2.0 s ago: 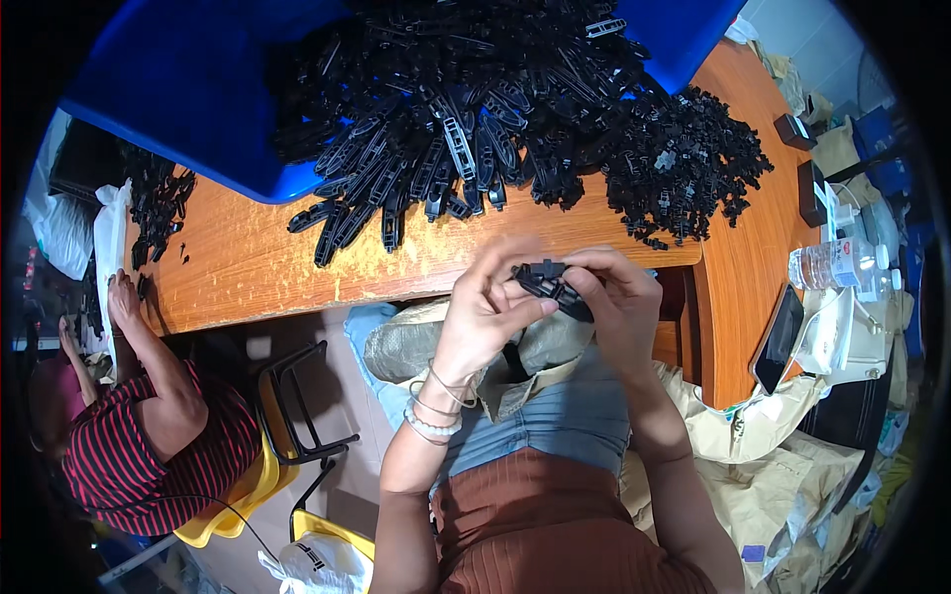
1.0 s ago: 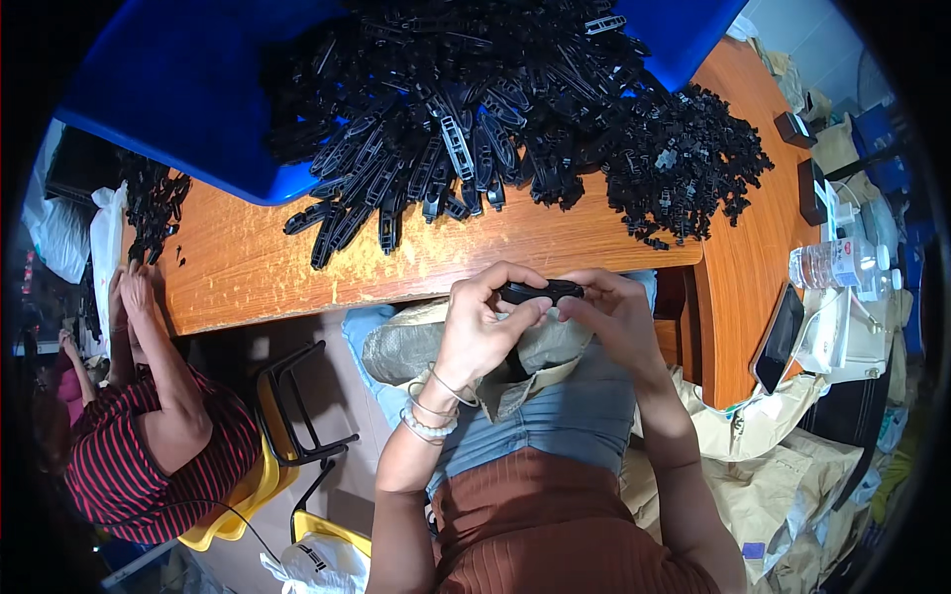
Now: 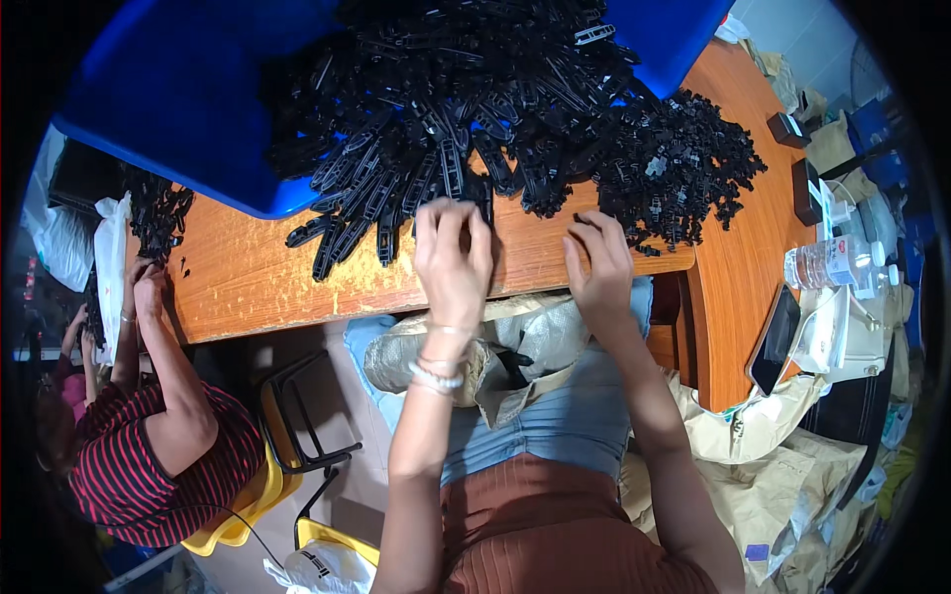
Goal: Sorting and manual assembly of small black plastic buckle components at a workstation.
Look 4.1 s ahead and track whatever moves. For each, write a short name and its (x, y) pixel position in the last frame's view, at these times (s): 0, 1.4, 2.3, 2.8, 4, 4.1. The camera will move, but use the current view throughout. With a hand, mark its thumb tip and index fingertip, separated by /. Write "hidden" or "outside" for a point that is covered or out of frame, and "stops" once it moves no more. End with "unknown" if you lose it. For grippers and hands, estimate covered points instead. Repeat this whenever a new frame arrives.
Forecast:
long black plastic buckle body: (465, 217) (527, 294) (523, 310) hidden hidden hidden
long black plastic buckle body: (425, 212) (425, 212) (425, 212) (425, 217) (526, 274) (531, 278)
small black plastic clip: (578, 220) (529, 277) hidden hidden hidden hidden
small black plastic clip: hidden hidden hidden (561, 197) (529, 259) (525, 273)
left hand: (475, 216)/(470, 209) (520, 309)/(505, 274) (522, 319)/(523, 302) (437, 221)/(412, 216) (514, 283)/(505, 260) (522, 271)/(509, 246)
right hand: (571, 239)/(578, 219) (550, 283)/(547, 270) (547, 326)/(543, 299) (570, 208)/(566, 194) (550, 272)/(543, 257) (550, 275)/(543, 259)

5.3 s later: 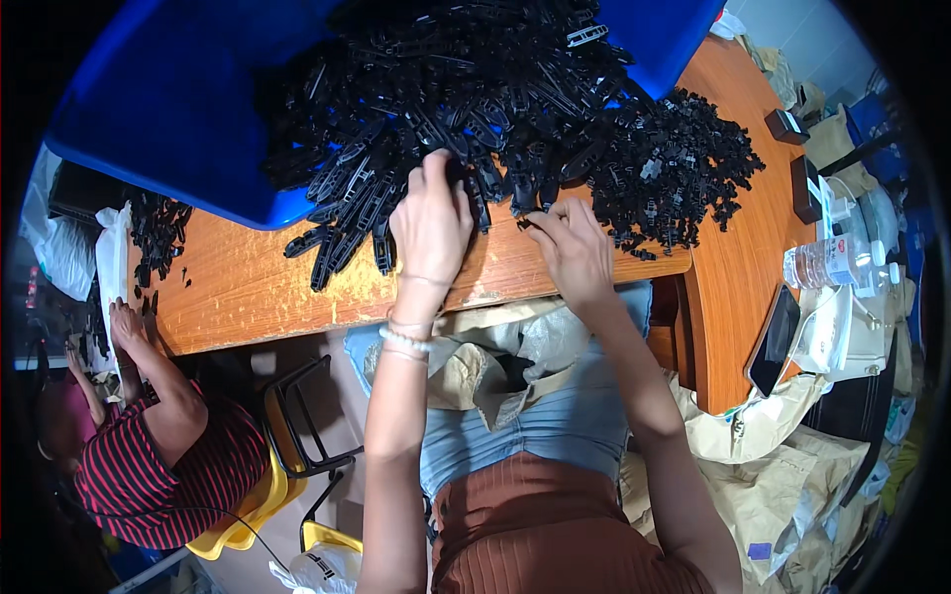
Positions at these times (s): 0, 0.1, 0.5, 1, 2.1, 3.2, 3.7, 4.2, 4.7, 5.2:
long black plastic buckle body: (453, 175) (454, 200) (473, 267) (499, 288) hidden hidden hidden hidden hidden hidden
long black plastic buckle body: (431, 225) (431, 225) (431, 225) (431, 225) (436, 240) (496, 283) (499, 295) (510, 308) hidden hidden
long black plastic buckle body: hidden hidden hidden hidden hidden (421, 220) (421, 220) (421, 220) (426, 215) (464, 241)
small black plastic clip: (523, 224) (526, 233) (525, 232) (516, 283) hidden hidden hidden hidden hidden hidden
small black plastic clip: hidden hidden hidden (545, 213) (552, 216) (518, 275) (516, 287) hidden hidden hidden
left hand: (454, 187)/(441, 161) (453, 201)/(443, 184) (485, 277)/(472, 258) (507, 300)/(501, 276) (431, 257)/(430, 229) (500, 296)/(493, 273) (508, 304)/(504, 285) (510, 308)/(514, 286) (434, 226)/(413, 197) (464, 256)/(441, 214)
right hand: (536, 235)/(539, 223) (538, 232)/(541, 221) (536, 239)/(536, 225) (535, 282)/(528, 267) (558, 225)/(564, 217) (544, 275)/(534, 267) (532, 292)/(528, 277) (535, 317)/(525, 294) (572, 313)/(571, 303) (616, 211)/(618, 200)

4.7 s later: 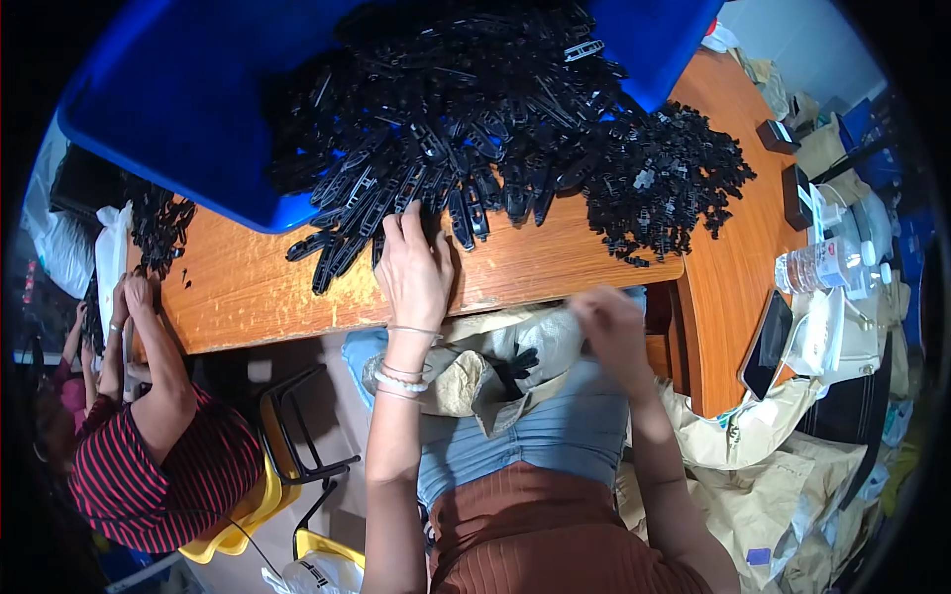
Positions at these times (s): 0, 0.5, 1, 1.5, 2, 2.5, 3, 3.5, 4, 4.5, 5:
long black plastic buckle body: (429, 223) (466, 248) (513, 287) (513, 289) (504, 297) (511, 302) (532, 346) hidden hidden hidden hidden
long black plastic buckle body: (459, 217) (459, 217) (459, 217) (459, 217) (459, 217) (459, 217) (459, 217) (462, 219) (498, 288) (509, 303) hidden
small black plastic clip: hidden (608, 223) (536, 271) (525, 270) (524, 290) (526, 298) hidden hidden hidden hidden hidden
small black plastic clip: hidden hidden hidden hidden hidden hidden hidden (575, 208) (526, 282) hidden hidden
left hand: (437, 234)/(417, 204) (465, 262)/(444, 222) (501, 286)/(496, 246) (521, 305)/(510, 274) (515, 309)/(512, 284) (520, 313)/(519, 291) (528, 348)/(534, 330) (473, 226)/(446, 235) (503, 304)/(494, 282) (513, 316)/(512, 295) (478, 386)/(484, 354)
right hand: (569, 319)/(568, 310) (611, 221)/(614, 211) (552, 278)/(545, 270) (543, 283)/(538, 273) (549, 291)/(547, 281) (552, 296)/(549, 285) (554, 353)/(547, 335) (574, 215)/(584, 213) (556, 273)/(554, 263) (536, 312)/(532, 288) (562, 386)/(551, 374)

